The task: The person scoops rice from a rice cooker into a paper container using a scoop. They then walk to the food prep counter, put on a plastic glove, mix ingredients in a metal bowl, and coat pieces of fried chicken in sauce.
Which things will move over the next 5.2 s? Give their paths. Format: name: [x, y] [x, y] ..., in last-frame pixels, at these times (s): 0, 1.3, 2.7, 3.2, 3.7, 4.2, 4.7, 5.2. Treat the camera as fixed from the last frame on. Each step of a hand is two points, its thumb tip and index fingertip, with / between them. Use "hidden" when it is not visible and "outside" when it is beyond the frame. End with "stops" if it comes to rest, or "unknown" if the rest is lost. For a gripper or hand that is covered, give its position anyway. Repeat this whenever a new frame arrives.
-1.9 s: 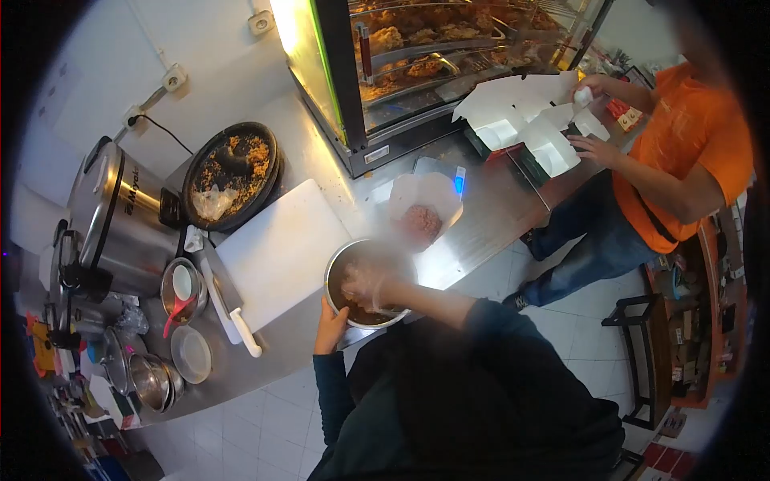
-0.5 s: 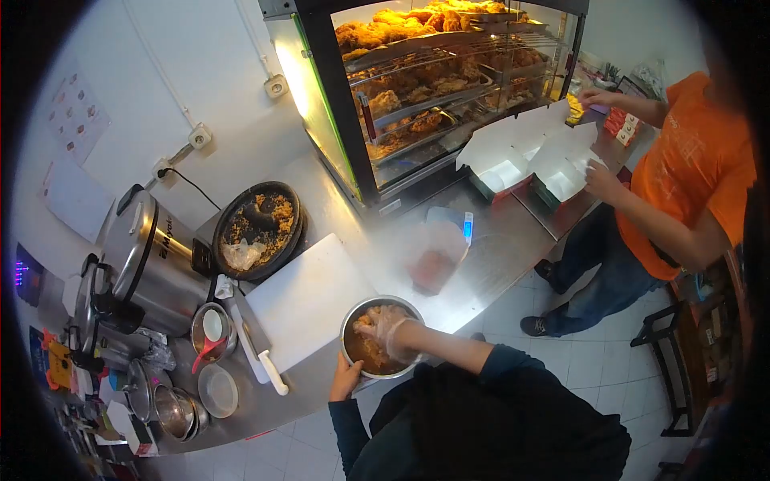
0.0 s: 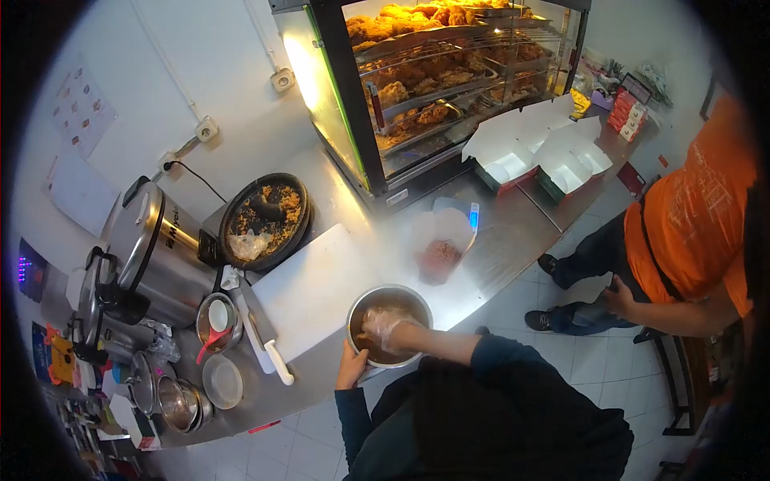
steel mixing bowl with yellowish sauce: [390, 326] [388, 346] [384, 338] [377, 338] [379, 333] stops
fried chicken pieces: [380, 338] [384, 352] [387, 338] [384, 344] [385, 333] [380, 325] [450, 228] [446, 236]
left hand: [367, 350]/[359, 335] [369, 375]/[355, 359] [361, 360]/[348, 340] [340, 347]/[351, 341] [337, 347]/[355, 339] [341, 344]/[355, 337] stops
right hand: [379, 340]/[376, 333] [382, 361]/[363, 346] [384, 355]/[354, 344] [367, 366]/[363, 353] [374, 321]/[367, 317] [363, 328]/[357, 313] [433, 236]/[426, 224] [448, 227]/[445, 224]

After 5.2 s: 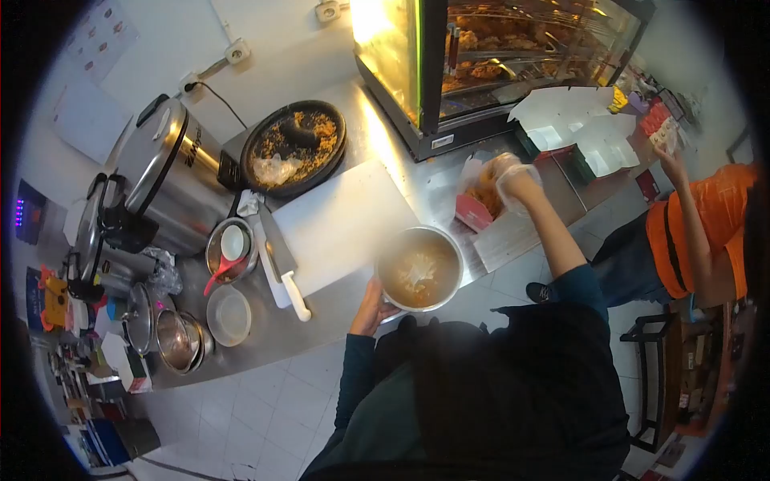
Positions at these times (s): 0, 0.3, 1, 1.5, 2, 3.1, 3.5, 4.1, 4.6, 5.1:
fried chicken pieces: [485, 189] [466, 203] [487, 199] stops
left hand: [379, 279]/[383, 272] [401, 282]/[389, 272] [408, 278]/[388, 257] [396, 276]/[385, 259] [370, 280]/[400, 275] [369, 271]/[330, 270] [396, 277]/[358, 267] [389, 289]/[351, 282] [379, 288]/[343, 282] [377, 252]/[338, 239]
right hand: [497, 178]/[493, 175] [474, 200]/[460, 195] [416, 289]/[414, 270] [394, 269]/[384, 276] [497, 169]/[489, 158] [566, 176]/[552, 164] [586, 232]/[576, 219] [580, 234]/[568, 223] [575, 229]/[562, 222] [597, 241]/[584, 232]

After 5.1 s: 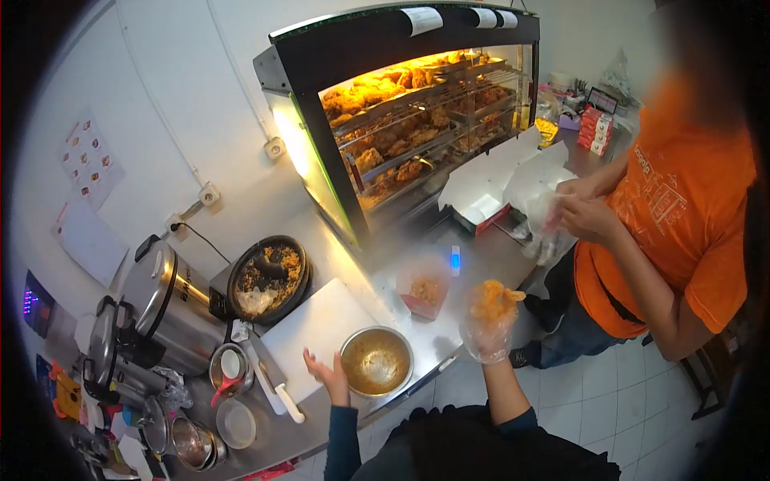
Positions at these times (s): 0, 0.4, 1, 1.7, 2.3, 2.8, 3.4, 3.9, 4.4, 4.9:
steel mixing bowl with yellowish sauce: [377, 361] [377, 361] [377, 361] [377, 361] [377, 361] [377, 361] [377, 361] [377, 361] [377, 361] [327, 370]
small red and white paper container: [425, 290] [425, 290] [425, 290] [425, 290] [420, 290] [362, 284] stops
left hand: [337, 356]/[305, 351] [356, 251]/[318, 224] [382, 236]/[388, 208] [391, 259]/[383, 252] [405, 281]/[397, 279] [339, 288]/[342, 285] [341, 314]/[331, 300] [383, 403]/[404, 393] [355, 403]/[354, 398] [314, 394]/[330, 389]
right hand: [511, 292]/[495, 290] [530, 299]/[513, 297] [548, 309]/[532, 308] [543, 305]/[529, 307] [531, 313]/[517, 318] [502, 317]/[489, 319] [459, 315]/[443, 320] [364, 393]/[356, 376] [413, 387]/[394, 395] [395, 377]/[384, 377]

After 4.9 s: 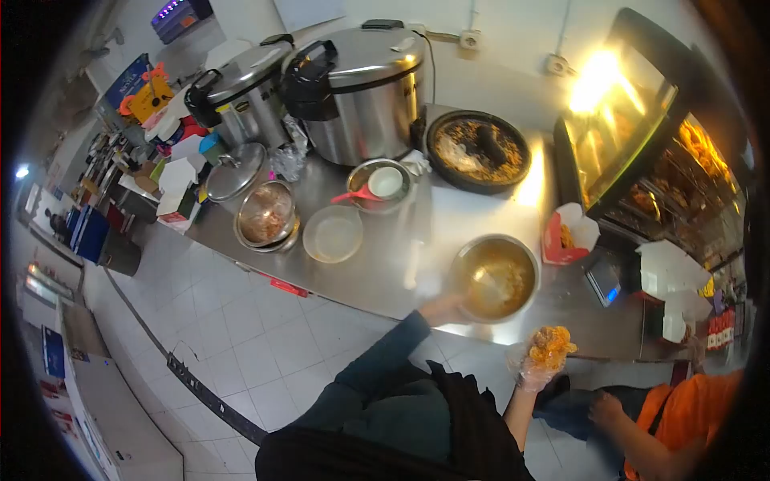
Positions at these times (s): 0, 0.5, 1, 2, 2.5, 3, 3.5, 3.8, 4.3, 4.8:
steel mixing bowl with yellowish sauce: [494, 278] [317, 171] [289, 177] [289, 177] hidden hidden hidden hidden hidden hidden
steel bowl with crumpled plastic and red sauce: [266, 214] [266, 214] [266, 214] [287, 160] [311, 179] stops
steel bowl with orange sauce: hidden hidden hidden [260, 220] [260, 220] [261, 221] [252, 205] [289, 187] [473, 282] [519, 308]
left hand: [468, 288]/[477, 293] [318, 182]/[332, 179] [315, 200]/[319, 196] [261, 158]/[258, 156] [264, 144]/[264, 147] [242, 201]/[241, 211] [233, 197]/[237, 197] [256, 172]/[266, 167] [461, 252]/[449, 253] [494, 295]/[492, 297]
right hand: [565, 345]/[559, 337] [478, 271]/[469, 264] [479, 267]/[467, 261] [399, 265]/[389, 257] [396, 291]/[387, 277] [357, 267]/[348, 258] [374, 276]/[363, 268] [417, 300]/[405, 290] [545, 374]/[544, 363] [586, 391]/[582, 386]

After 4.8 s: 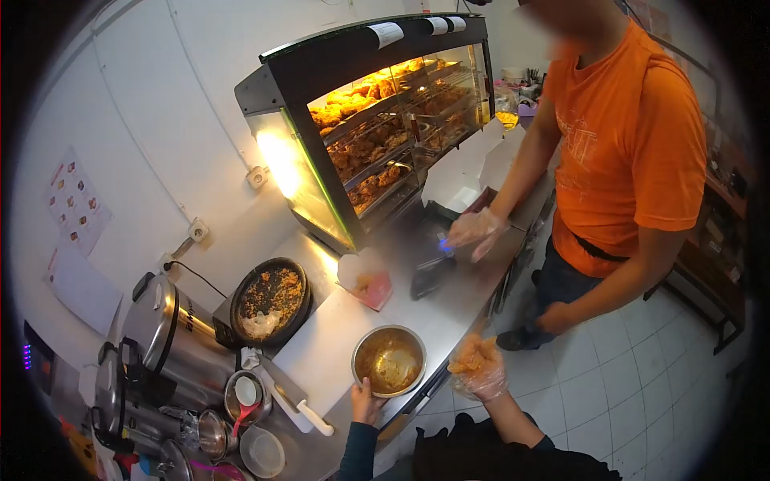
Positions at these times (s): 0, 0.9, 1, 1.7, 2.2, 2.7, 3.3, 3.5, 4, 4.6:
steel bowl with orange sauce: [390, 361] [398, 345] stops
steel bowl with dark brown sauce: outside outside outside outside outside [246, 480] outside outside [360, 401] [383, 370]
pink plastic spoon: [217, 470] [217, 470] [217, 470] [217, 470] [217, 470] [216, 470] outside outside [335, 410] [363, 384]
left hand: [364, 378]/[369, 378] [361, 389]/[371, 385] [361, 389]/[368, 387] [366, 398]/[372, 397] outside [212, 464]/[217, 471] outside outside [322, 410]/[322, 408] [351, 390]/[349, 394]
right hand: [485, 339]/[475, 343] [473, 348]/[453, 353] [469, 350]/[449, 355] [458, 350]/[442, 351] [332, 408]/[321, 410] [285, 444]/[277, 443] [294, 446]/[290, 446] [319, 437]/[313, 436] [437, 383]/[424, 379] [488, 320]/[475, 319]

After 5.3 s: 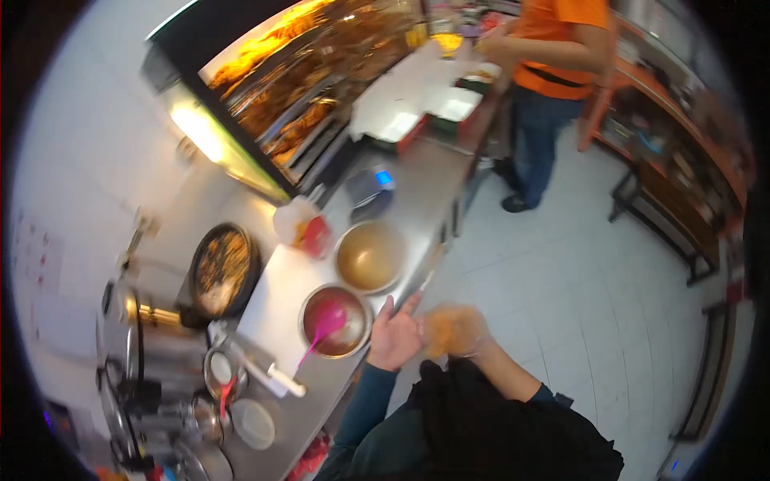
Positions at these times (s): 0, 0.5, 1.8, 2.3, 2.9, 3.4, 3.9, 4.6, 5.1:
left hand: [385, 299]/[422, 295] [651, 276]/[651, 269] [641, 137]/[640, 139] [590, 61]/[591, 64] [600, 147]/[599, 151] [620, 174]/[605, 176] [595, 282]/[594, 297] [479, 444]/[459, 439] [241, 382]/[237, 381]
right hand: [448, 307]/[433, 314] [631, 274]/[624, 269] [696, 169]/[691, 169] [679, 140]/[675, 141] [667, 129]/[666, 132] [648, 113]/[642, 107] [710, 201]/[711, 182] [634, 265]/[626, 273] [488, 339]/[482, 348]

